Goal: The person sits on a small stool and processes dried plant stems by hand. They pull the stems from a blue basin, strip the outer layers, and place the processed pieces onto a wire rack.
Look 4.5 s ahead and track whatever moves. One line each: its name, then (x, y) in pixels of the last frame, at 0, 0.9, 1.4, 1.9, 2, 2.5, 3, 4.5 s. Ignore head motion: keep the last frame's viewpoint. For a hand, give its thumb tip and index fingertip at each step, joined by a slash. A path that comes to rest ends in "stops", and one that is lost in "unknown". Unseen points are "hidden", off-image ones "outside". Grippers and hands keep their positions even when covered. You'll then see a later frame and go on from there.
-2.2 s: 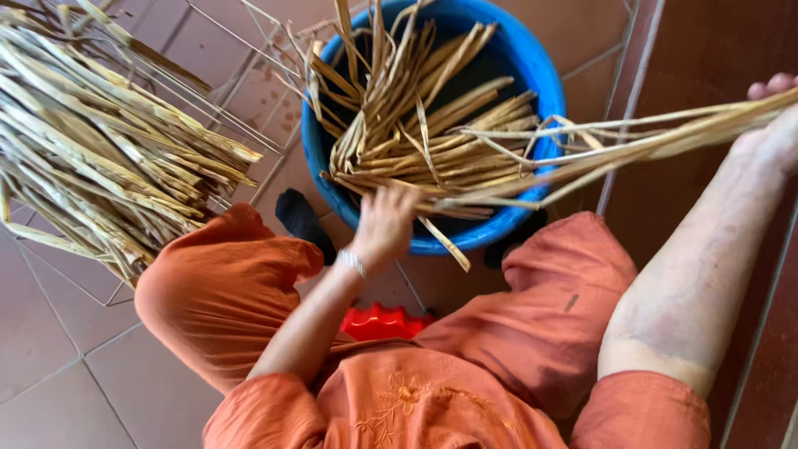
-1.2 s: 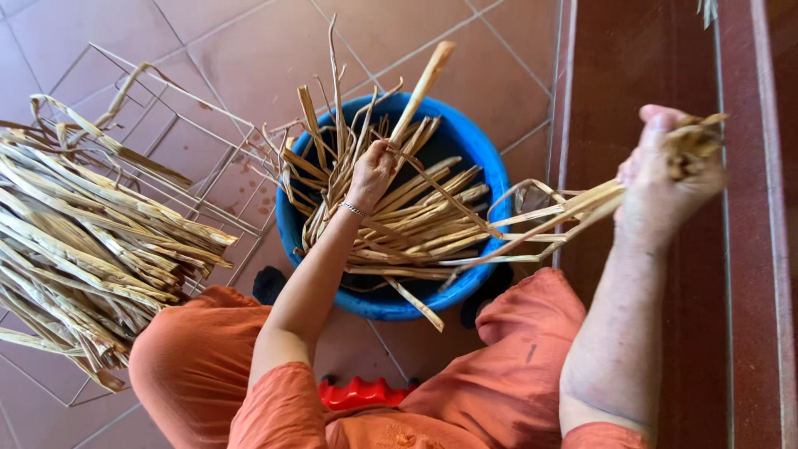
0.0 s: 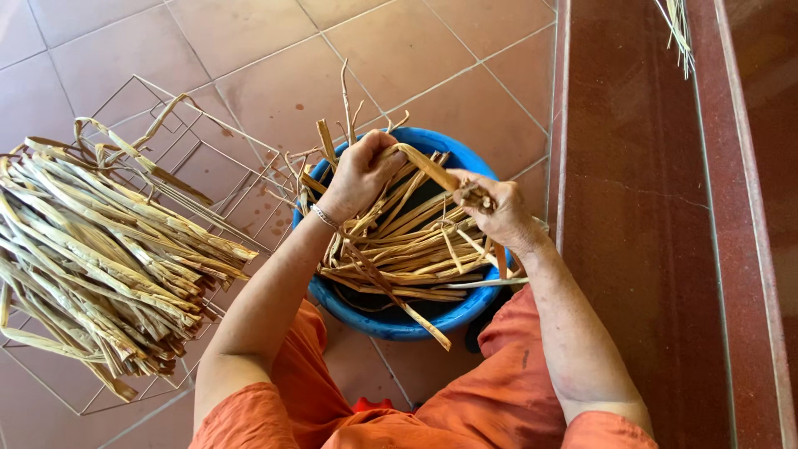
bundle of dried plant stems: (478, 201) (480, 194) (478, 193) (472, 197) (473, 195) (465, 199) (483, 173) (477, 187)
dried plant stem: (421, 162) (430, 173) (444, 189) (451, 190) (452, 188) (447, 185) (442, 157) (437, 175)
left hand: (404, 158)/(401, 151) (412, 175)/(408, 170) (441, 198)/(452, 175) (454, 203)/(455, 181) (455, 200)/(454, 181) (445, 178)/(442, 175) (430, 165)/(425, 138) (423, 188)/(425, 190)
right hand: (455, 198)/(451, 177) (458, 190)/(462, 179) (463, 192)/(464, 173) (465, 190)/(465, 173) (462, 188)/(464, 176) (452, 194)/(454, 192) (467, 161)/(463, 160) (463, 177)/(463, 167)

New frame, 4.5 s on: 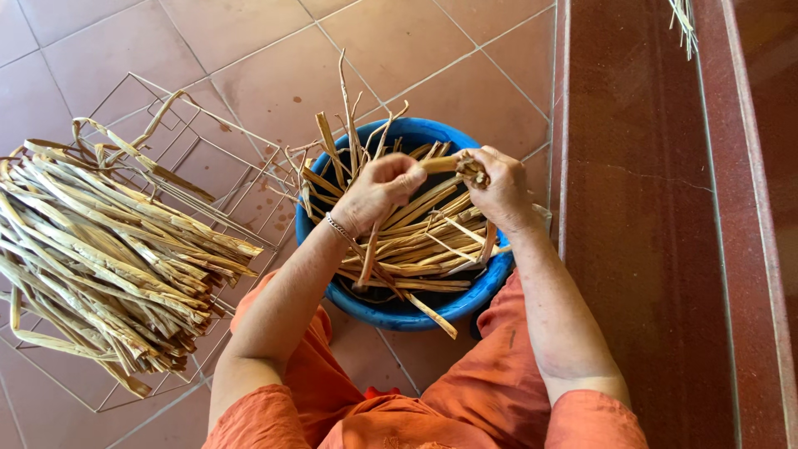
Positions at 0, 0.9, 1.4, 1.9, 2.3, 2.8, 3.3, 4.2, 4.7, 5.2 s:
bundle of dried plant stems: (475, 176) (471, 187) (460, 190) (513, 169) (473, 181) (469, 183) (470, 182) (509, 151) (499, 186) (485, 188)
dried plant stem: (434, 165) (439, 184) (442, 182) (435, 170) (427, 167) (426, 165) (444, 180) (426, 144) (469, 195) (461, 200)
left hand: (421, 178)/(423, 180) (432, 190)/(440, 172) (437, 179)/(435, 178) (409, 181)/(410, 173) (415, 166)/(407, 153) (413, 161)/(407, 148) (436, 188)/(442, 165) (408, 135)/(406, 134) (429, 227)/(429, 220) (438, 188)/(438, 167)
right hand: (460, 166)/(461, 155) (461, 182)/(463, 167) (450, 188)/(453, 173) (493, 168)/(497, 145) (456, 186)/(458, 177) (452, 183)/(453, 172) (456, 183)/(458, 170) (486, 149)/(487, 153) (515, 130)/(494, 132) (480, 147)/(476, 146)

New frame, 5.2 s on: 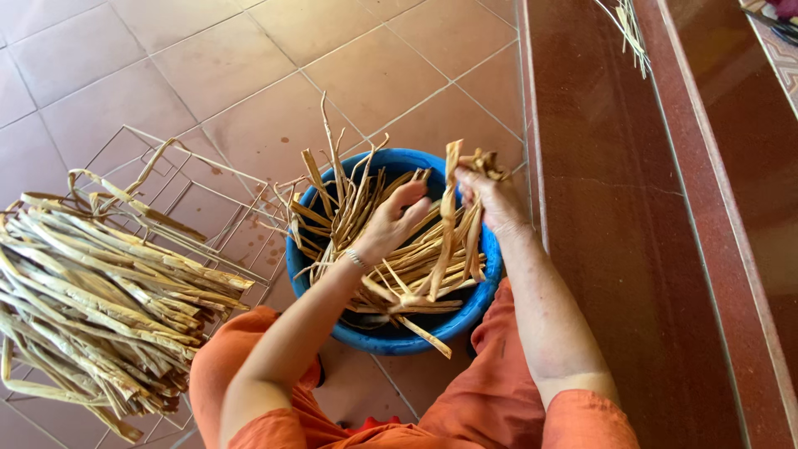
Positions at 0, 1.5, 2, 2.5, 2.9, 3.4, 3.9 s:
bundle of dried plant stems: (469, 206) (497, 218) (552, 238) (505, 170) (423, 216) (420, 215) (406, 180)
left hand: (425, 208)/(423, 189) (459, 278)/(455, 294) (435, 345)/(427, 350) (376, 234)/(373, 228) (383, 267)/(374, 233) (383, 264)/(378, 236) (422, 225)/(388, 162)
right hand: (461, 167)/(458, 167) (554, 144)/(548, 151) (642, 177)/(635, 182) (613, 138)/(603, 146) (401, 230)/(404, 217) (396, 256)/(400, 243) (393, 157)/(395, 161)

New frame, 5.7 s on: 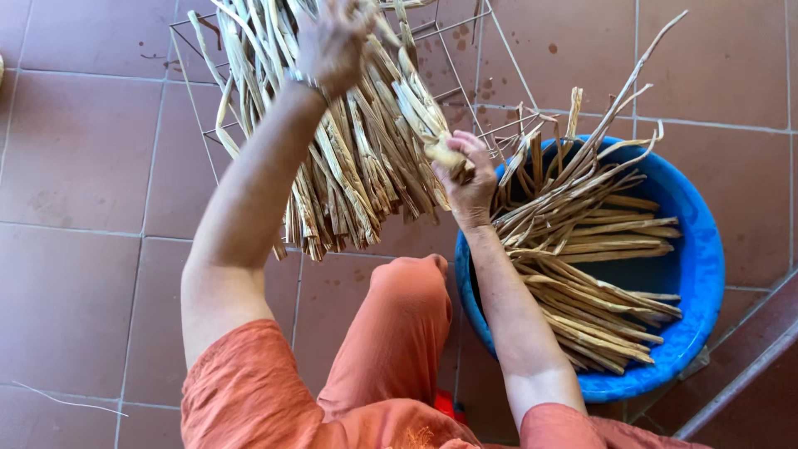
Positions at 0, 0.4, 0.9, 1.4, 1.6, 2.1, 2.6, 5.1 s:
bundle of dried plant stems: (418, 100) (449, 94) stops
dried plant stem: hidden hidden hidden hidden hidden (709, 291) outside outside
right hand: (434, 159)/(455, 134) (498, 226)/(512, 194) (564, 282)/(576, 273) (598, 294)/(597, 291) (642, 301)/(629, 292) (764, 284)/(750, 267) outside outside

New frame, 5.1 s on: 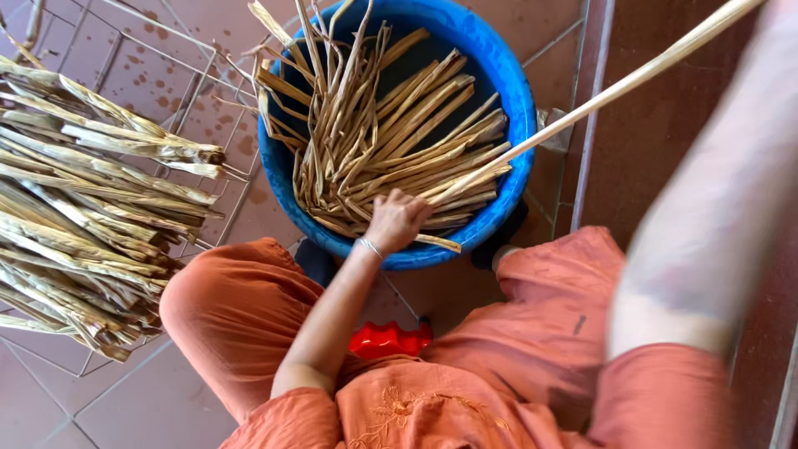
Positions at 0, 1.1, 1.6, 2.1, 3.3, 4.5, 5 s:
dried plant stem: (598, 100) (582, 121) (477, 179) (454, 180) (461, 168) (533, 164) (520, 160)
dried plant stem: hidden (450, 88) (458, 112) (423, 109) (426, 109) (474, 72) (486, 111)
left hand: (428, 211)/(424, 208) (419, 96)/(430, 59) (419, 124)/(424, 120) (390, 108)/(386, 99) (420, 111)/(420, 107) (405, 91)/(407, 83) (454, 136)/(452, 80)
right hand: outside (493, 90)/(485, 74) (493, 110)/(486, 108) (449, 122)/(448, 116) (446, 117)/(441, 102) (557, 63)/(558, 59) (513, 77)/(507, 78)

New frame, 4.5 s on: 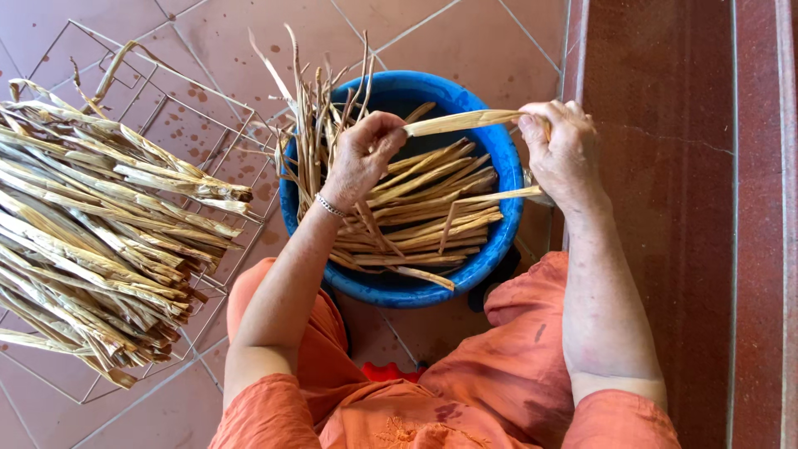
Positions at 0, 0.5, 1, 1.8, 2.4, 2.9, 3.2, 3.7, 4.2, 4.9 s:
dried plant stem: (505, 195) (495, 191) (521, 116) (547, 139) (537, 158) (483, 153) (475, 152) (492, 182) (503, 193) (538, 177)
dried plant stem: (455, 122) (466, 152) (476, 125) (556, 164) (555, 179) (505, 191) (493, 201) (493, 210) (530, 247) (515, 272)
dried plant stem: hidden hidden hidden hidden hidden hidden (444, 109) (494, 108) (448, 134) (425, 138)
left hand: (400, 136)/(401, 130) (440, 172)/(438, 128) (457, 147)/(463, 143) (491, 229)/(482, 234) (388, 198)/(398, 180) (405, 152)/(399, 152) (423, 138)/(422, 137) (461, 139)/(465, 128) (415, 146)/(426, 123) (406, 133)/(410, 143)
right hand: (519, 116)/(520, 113) (486, 126)/(481, 127) (511, 95)/(487, 87) (689, 50)/(655, 58) (696, 23)/(669, 47) (514, 91)/(518, 94) (497, 94)/(493, 87) (549, 76)/(559, 71) (494, 137)/(488, 109) (459, 159)/(457, 150)

